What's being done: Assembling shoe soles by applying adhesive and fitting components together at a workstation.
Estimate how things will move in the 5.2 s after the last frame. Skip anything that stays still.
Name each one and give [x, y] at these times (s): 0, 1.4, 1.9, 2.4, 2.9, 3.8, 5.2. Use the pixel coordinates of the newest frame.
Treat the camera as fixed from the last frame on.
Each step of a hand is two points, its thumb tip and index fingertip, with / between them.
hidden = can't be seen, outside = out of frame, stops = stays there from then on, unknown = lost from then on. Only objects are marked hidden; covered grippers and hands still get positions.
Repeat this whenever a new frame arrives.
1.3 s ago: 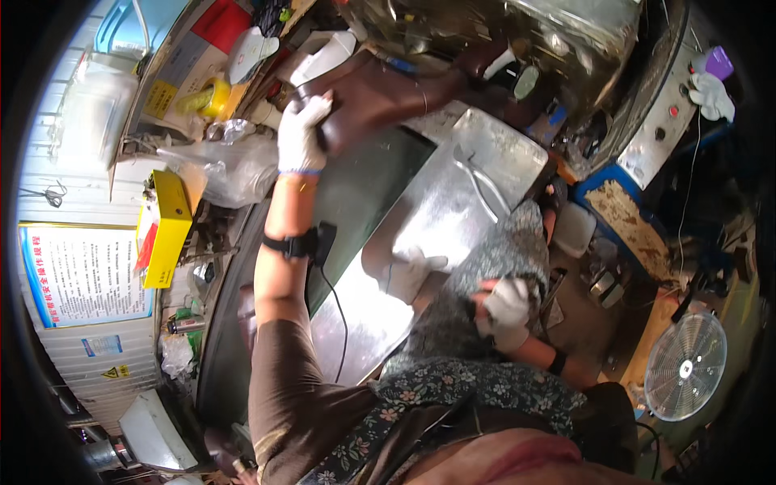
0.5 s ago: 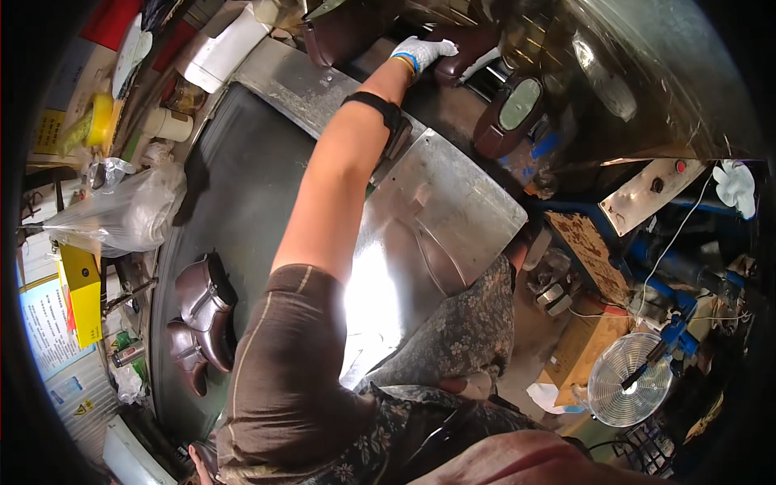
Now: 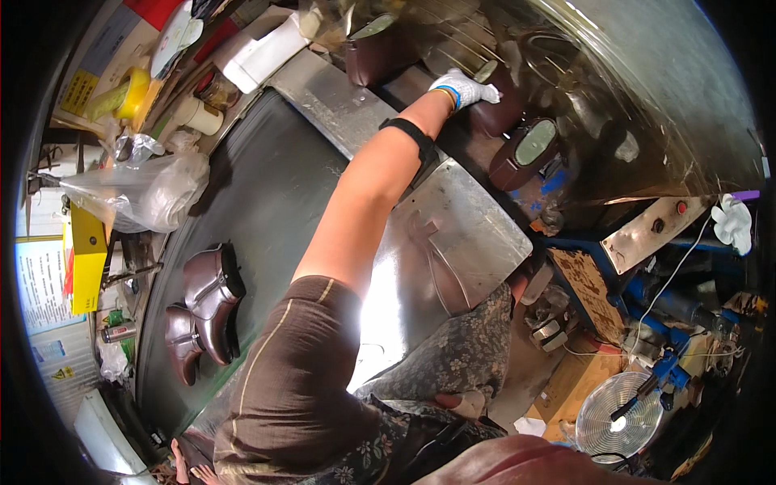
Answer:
brown leather ankle boot: [495, 102] [359, 150] hidden hidden hidden hidden hidden
brown leather ankle boot: [215, 295] [224, 267] [339, 346] [422, 461] [437, 465] [434, 428] [425, 428]
left hand: [502, 97]/[476, 84] [244, 321]/[220, 309] [289, 402]/[296, 361] [440, 459]/[450, 419] [445, 466]/[458, 451] [442, 446]/[462, 413] [399, 434]/[404, 415]
right hand: [450, 373]/[443, 365] [465, 363]/[465, 358] [459, 449]/[501, 397] [435, 459]/[447, 438] [436, 464]/[448, 456] [477, 399]/[467, 376] [418, 436]/[471, 403]

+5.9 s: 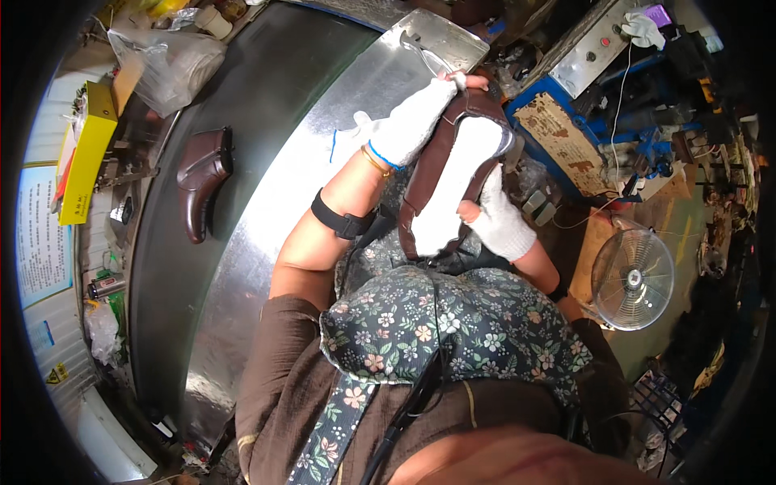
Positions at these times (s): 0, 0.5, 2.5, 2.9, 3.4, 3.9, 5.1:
brown leather ankle boot: [455, 170] [462, 186] hidden hidden hidden hidden hidden
brown leather ankle boot: [202, 177] [202, 177] [202, 177] [202, 177] [211, 152] [440, 92] [505, 166]
left hand: [449, 80]/[479, 86] [487, 138]/[483, 109] [272, 152]/[324, 126] [290, 141]/[273, 121] [235, 176]/[228, 179] [364, 159]/[384, 136] [474, 166]/[482, 95]
right hand: [456, 207]/[486, 152] [505, 127]/[492, 118] [415, 103]/[407, 88] [427, 154]/[419, 146] [426, 147]/[421, 141] [558, 81]/[537, 16] [493, 149]/[503, 109]

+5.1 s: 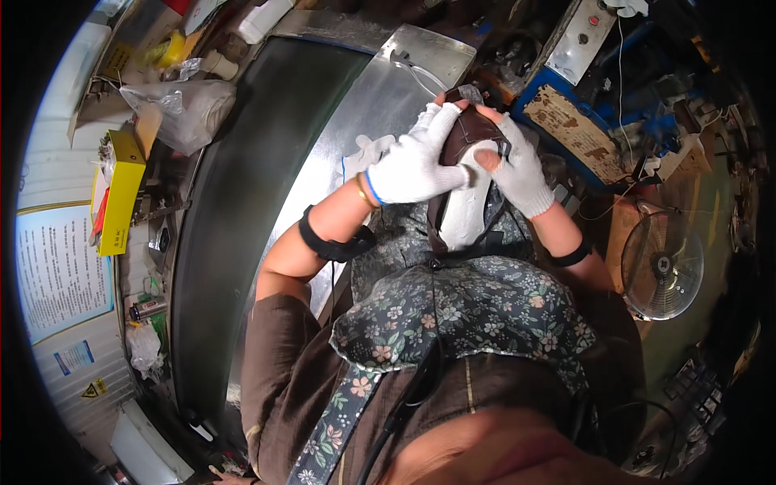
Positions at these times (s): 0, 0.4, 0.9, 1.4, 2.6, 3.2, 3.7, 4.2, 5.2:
brown leather ankle boot: [467, 176] [450, 171] [425, 165] [427, 151] [440, 166] [415, 158] [438, 159] [466, 159] [449, 179]
metal lasting pliers: [418, 73] [418, 73] [418, 73] [491, 71] [491, 143] [457, 107] [418, 62] [420, 77] [420, 77]
left hand: [461, 174]/[458, 105] [451, 146]/[443, 100] [439, 148]/[437, 98] [428, 137]/[424, 95] [446, 150]/[441, 110] [413, 141]/[407, 106] [429, 137]/[422, 99] [441, 96]/[436, 71] [429, 136]/[419, 112]
right hand: [474, 156]/[480, 115] [506, 123]/[484, 126] [426, 79]/[424, 77] [508, 112]/[497, 122] [527, 172]/[519, 182] [497, 113]/[482, 132] [425, 80]/[423, 74] [492, 153]/[488, 128] [460, 170]/[471, 141]

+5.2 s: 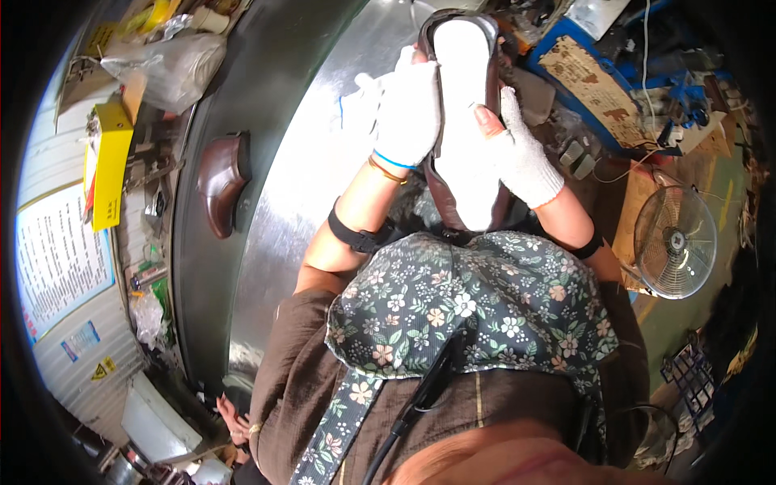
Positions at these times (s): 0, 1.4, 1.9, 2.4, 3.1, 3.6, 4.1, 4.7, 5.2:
brown leather ankle boot: [464, 121] [475, 133] [519, 143] [536, 199] outside outside hidden hidden hidden
brown leather ankle boot: [223, 179] [223, 179] [223, 179] [223, 179] [223, 179] [223, 179] [233, 139] [329, 94] [504, 116]
left hand: [440, 71]/[428, 45] [489, 74]/[493, 47] [553, 134]/[547, 64] [387, 97]/[381, 82] [343, 153]/[341, 140] [341, 149]/[337, 139] [244, 180]/[227, 184] [303, 165]/[332, 142] [502, 132]/[485, 36]
right hand: [476, 112]/[488, 82] [522, 64]/[496, 42] [592, 77]/[553, 50] [573, 145]/[551, 134] outside outside [583, 141]/[581, 135] [490, 54]/[484, 32] [506, 87]/[508, 40]

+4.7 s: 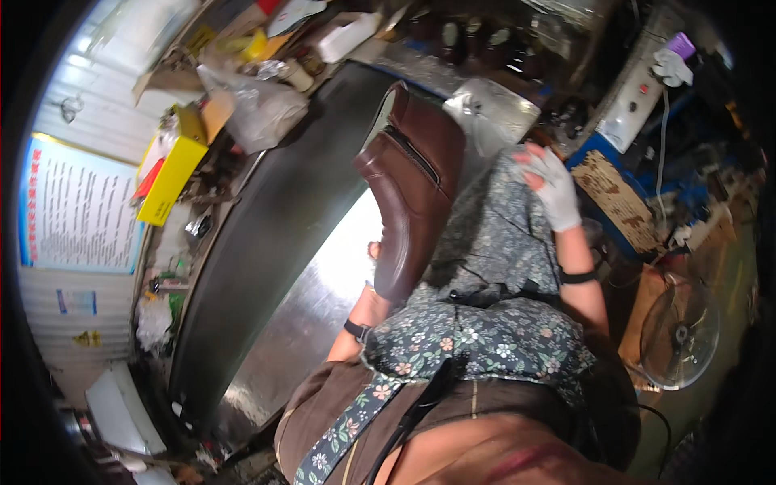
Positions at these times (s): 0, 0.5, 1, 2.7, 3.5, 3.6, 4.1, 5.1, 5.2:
brown leather ankle boot: [410, 182] [532, 219] [532, 227] [496, 212] [506, 225] [515, 236] [518, 229] [514, 227] [555, 245]
left hand: [373, 233]/[399, 221] [533, 232]/[531, 157] [530, 206]/[526, 150] [483, 171]/[473, 158] [512, 149]/[530, 151] [535, 183]/[541, 164] [534, 189]/[535, 158] [534, 212]/[536, 162] [547, 292]/[575, 232]
right hand: [531, 170]/[529, 151] [540, 198]/[546, 161] [529, 198]/[535, 166] [501, 213]/[530, 179] [549, 194]/[545, 175] [554, 171]/[540, 156] [550, 188]/[543, 161] [543, 221]/[555, 173] [608, 218]/[569, 198]

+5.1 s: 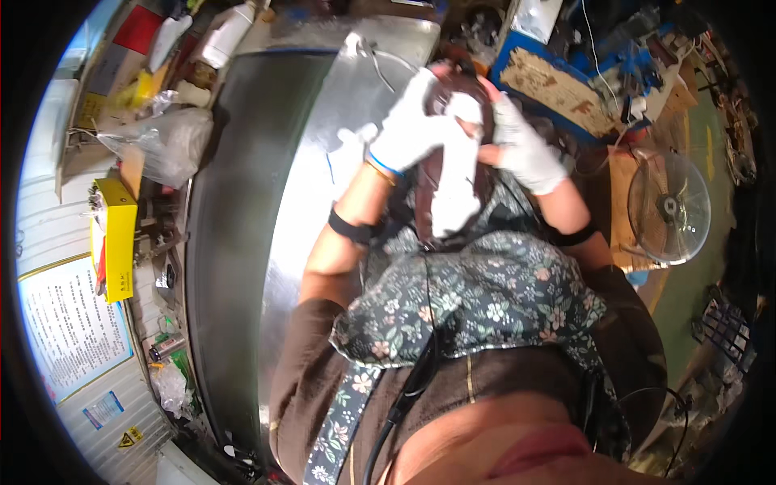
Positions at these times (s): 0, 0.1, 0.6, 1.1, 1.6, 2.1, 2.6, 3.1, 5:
brown leather ankle boot: [455, 158] [507, 163] [512, 172] [437, 0] [417, 3] stops
partly eaten green fruit: hidden hidden hidden hidden hidden hidden [142, 86] [121, 67] hidden
left hand: [471, 133]/[455, 78] [516, 220]/[525, 142] [367, 162]/[368, 152] [381, 217]/[379, 208] [365, 210]/[367, 206] [202, 131]/[185, 129] [134, 79]/[132, 101] [136, 57]/[115, 72] unknown
right hand: [486, 139]/[482, 83] [560, 116]/[507, 105] [580, 172]/[562, 162] [406, 6]/outside [457, 138]/[449, 109] [468, 132]/[467, 107] [446, 139]/[453, 121] [444, 140]/[451, 121] outside

